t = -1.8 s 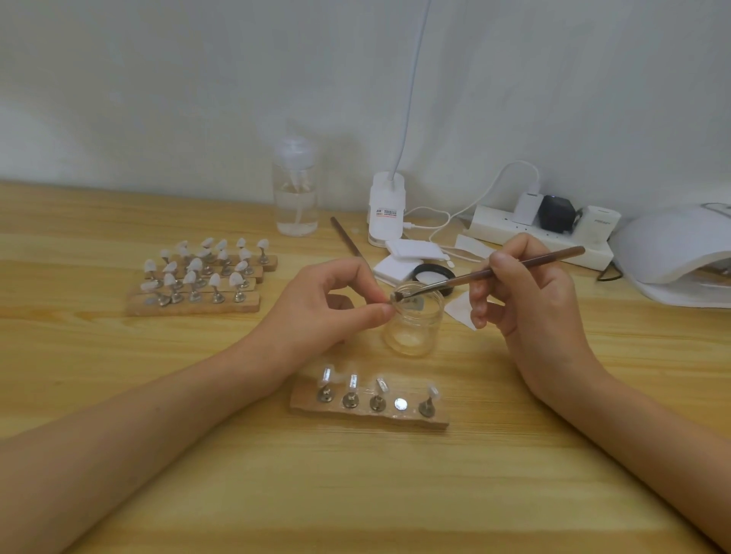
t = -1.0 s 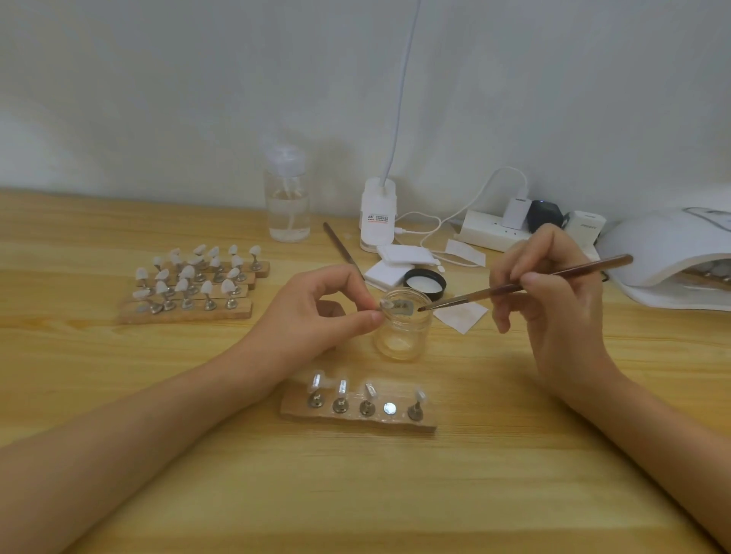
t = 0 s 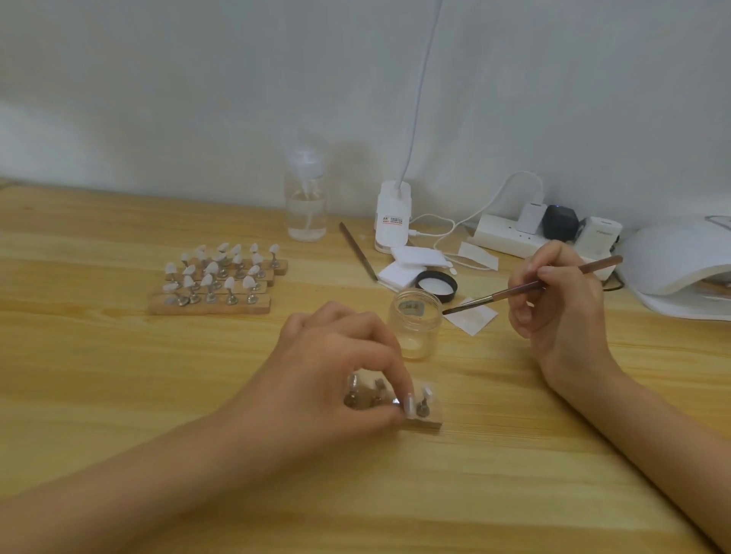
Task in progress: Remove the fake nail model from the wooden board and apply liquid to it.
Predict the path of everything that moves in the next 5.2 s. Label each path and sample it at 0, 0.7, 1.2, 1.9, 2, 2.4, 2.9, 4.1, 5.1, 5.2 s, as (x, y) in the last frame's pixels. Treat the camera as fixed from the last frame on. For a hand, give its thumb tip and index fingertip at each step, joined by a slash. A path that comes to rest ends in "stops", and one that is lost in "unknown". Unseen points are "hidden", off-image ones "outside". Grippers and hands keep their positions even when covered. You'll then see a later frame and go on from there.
brown-handled nail brush: (532, 286) (528, 285) (529, 286) (479, 272) (462, 281) (490, 271) (505, 279) (485, 285) (489, 286) (492, 280)
fake nail on metal stand: (425, 402) (425, 402) (431, 398) (395, 292) (384, 280) (383, 304) (391, 288) (393, 300) stops
left hand: (416, 418)/(418, 394) (432, 403)/(426, 386) (446, 406)/(435, 393) (415, 304)/(401, 293) (393, 291)/(386, 278) (385, 301)/(384, 301) (397, 291)/(395, 292) (391, 307)/(384, 307) (389, 310)/(379, 310) (389, 310)/(378, 311)
right hand: (532, 276)/(531, 277) (524, 272)/(523, 278) (529, 270)/(525, 274) (465, 253)/(470, 273) (449, 262)/(458, 281) (486, 246)/(489, 268) (505, 253)/(506, 275) (488, 265)/(495, 285) (484, 265)/(493, 282) (490, 261)/(498, 280)

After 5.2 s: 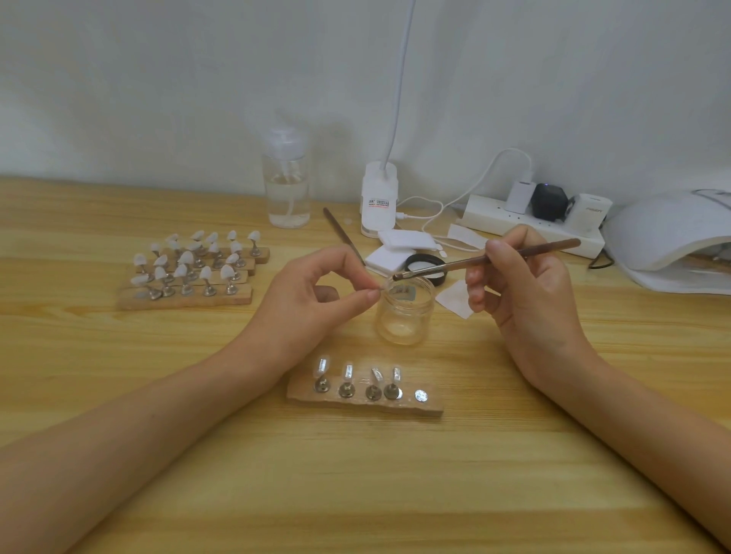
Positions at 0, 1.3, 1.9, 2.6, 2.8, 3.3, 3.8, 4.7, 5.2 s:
left hand: (379, 295)/(367, 296) (380, 293)/(371, 294) (382, 298)/(373, 296) (390, 304)/(376, 301) (391, 305)/(376, 301) (391, 306)/(376, 300) (393, 305)/(379, 301) (383, 301)/(375, 300) (385, 301)/(374, 300)

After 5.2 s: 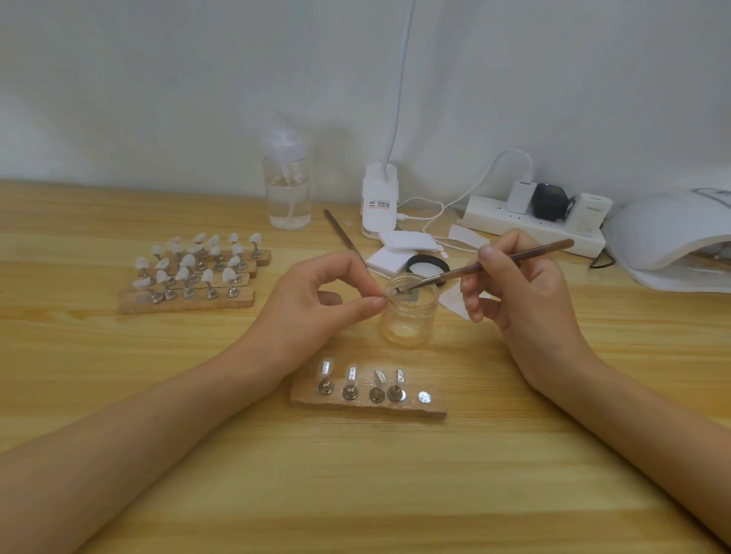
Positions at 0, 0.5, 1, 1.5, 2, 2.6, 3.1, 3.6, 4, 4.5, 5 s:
brown-handled nail brush: (483, 266) (482, 264) (486, 265) (481, 266) (489, 264) (485, 266) (532, 259) (551, 261) (549, 285) (504, 337) (504, 337)
fake nail on metal stand: (389, 294) (390, 294) (390, 293) (389, 296) (391, 294) (390, 295) (390, 297) (391, 298) (390, 294) (387, 289) (375, 290)
left hand: (387, 303)/(376, 301) (387, 304)/(376, 302) (387, 304)/(376, 303) (390, 308)/(381, 304) (398, 309)/(386, 304) (397, 311)/(387, 304) (395, 308)/(385, 303) (395, 310)/(385, 304) (389, 303)/(385, 299) (388, 295)/(387, 291) (385, 305)/(372, 292)
right hand: (477, 246)/(483, 266) (481, 241)/(489, 264) (483, 245)/(491, 262) (476, 245)/(483, 265) (487, 244)/(492, 264) (474, 248)/(482, 266) (525, 242)/(538, 257) (538, 256)/(540, 240) (533, 277)/(516, 276) (522, 344)/(482, 320) (373, 304)/(367, 290)

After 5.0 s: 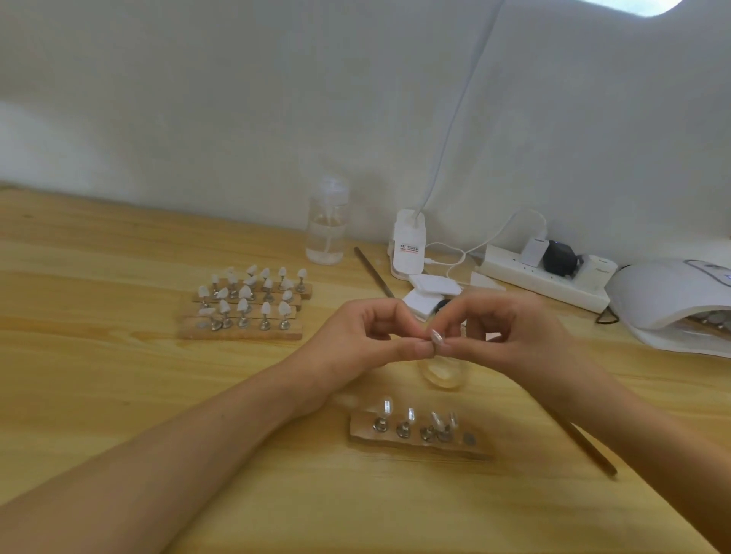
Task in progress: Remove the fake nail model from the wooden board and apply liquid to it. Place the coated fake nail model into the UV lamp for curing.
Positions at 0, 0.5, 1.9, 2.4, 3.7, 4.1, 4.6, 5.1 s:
fake nail on metal stand: (448, 430) (448, 430) (695, 384) (681, 360) stops
fake nail on metal stand: (436, 339) (476, 404) (723, 395) (706, 368) stops
wooden nail holder board: (418, 436) (418, 436) (669, 383) (660, 359) stops
wooden nail holder board: (708, 327) (708, 327) (708, 327) (708, 327) outside outside outside outside
left hand: (442, 353)/(435, 342) (411, 293)/(416, 327) (704, 444)/(674, 419) (654, 398)/(620, 360) (647, 394)/(616, 360) (652, 394)/(620, 358) (652, 393)/(621, 358) (655, 391)/(627, 358)
right hand: (437, 353)/(429, 338) (476, 413)/(472, 405) (700, 410)/(718, 395) outside outside outside outside outside

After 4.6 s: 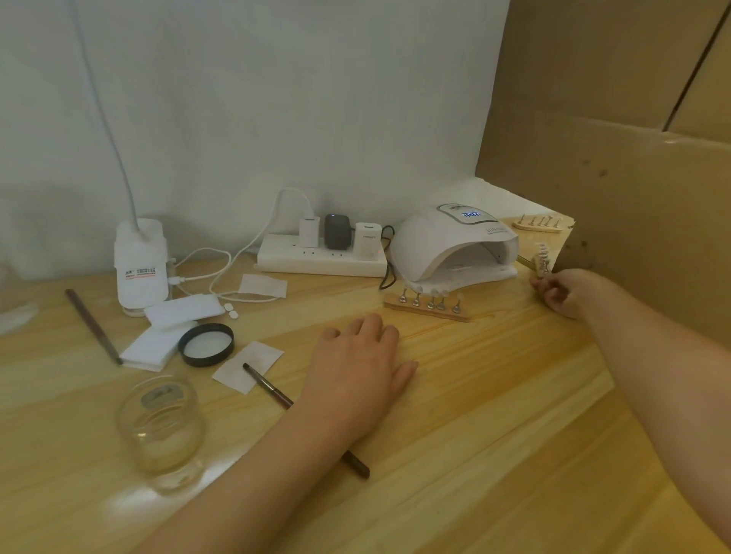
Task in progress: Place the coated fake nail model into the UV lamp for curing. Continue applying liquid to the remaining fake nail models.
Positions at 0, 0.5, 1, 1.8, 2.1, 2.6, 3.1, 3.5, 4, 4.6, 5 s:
wooden nail holder board: (426, 308) (426, 308) (426, 308) (473, 271) (472, 263) stops
wooden nail holder board: (543, 267) (544, 261) (548, 245) (553, 240) (553, 240) (553, 240) (553, 240) hidden hidden hidden hidden
left hand: (414, 352)/(394, 321) (415, 349)/(398, 320) (415, 349)/(398, 321) (413, 349)/(395, 320) (413, 349)/(394, 320) (415, 348)/(397, 317) (401, 343)/(386, 336) (303, 421)/(318, 389) outside outside outside
right hand: (541, 283)/(534, 282) (542, 285)/(536, 287) (536, 280)/(537, 272) (500, 283)/(503, 275) (505, 257)/(501, 251) (474, 213)/(460, 205) (434, 280)/(417, 256) (308, 415)/(279, 438) outside outside (203, 543)/(207, 503)

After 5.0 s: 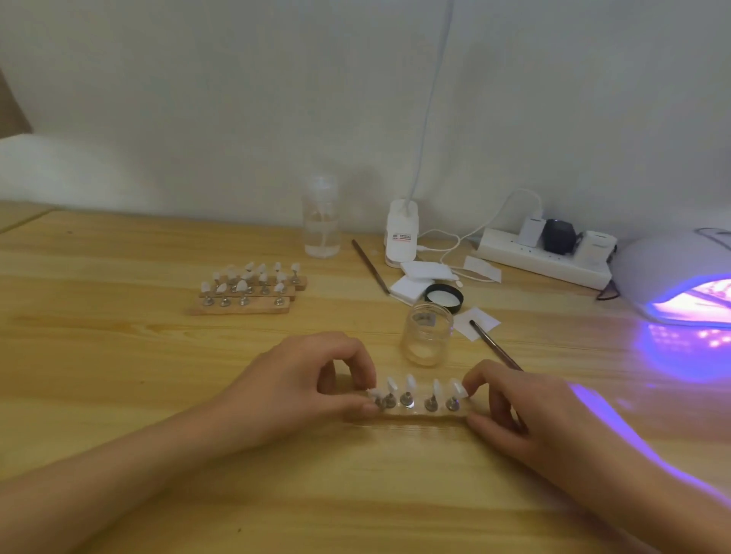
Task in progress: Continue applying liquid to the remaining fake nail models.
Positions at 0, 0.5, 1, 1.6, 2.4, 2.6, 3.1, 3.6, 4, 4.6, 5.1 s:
brown-handled nail brush: (512, 363) (512, 363) (524, 379) (572, 300) (475, 296) (473, 298) (506, 296) (490, 296) stops
fake nail on metal stand: (376, 399) (367, 390) (379, 388) (376, 400) (380, 271) (391, 279) (407, 305) (412, 315) stops
left hand: (378, 413)/(377, 381) (368, 400)/(366, 395) (372, 397)/(381, 391) (373, 401)/(373, 405) (397, 283)/(387, 279) (402, 294)/(396, 285) (405, 313)/(402, 310) (407, 322)/(401, 318) stops
right hand: (457, 417)/(460, 395) (460, 416)/(457, 392) (510, 378)/(501, 354) (554, 313)/(551, 284) (465, 289)/(467, 300) (466, 289)/(467, 298) (507, 284)/(510, 291) (496, 282)/(495, 294) stops

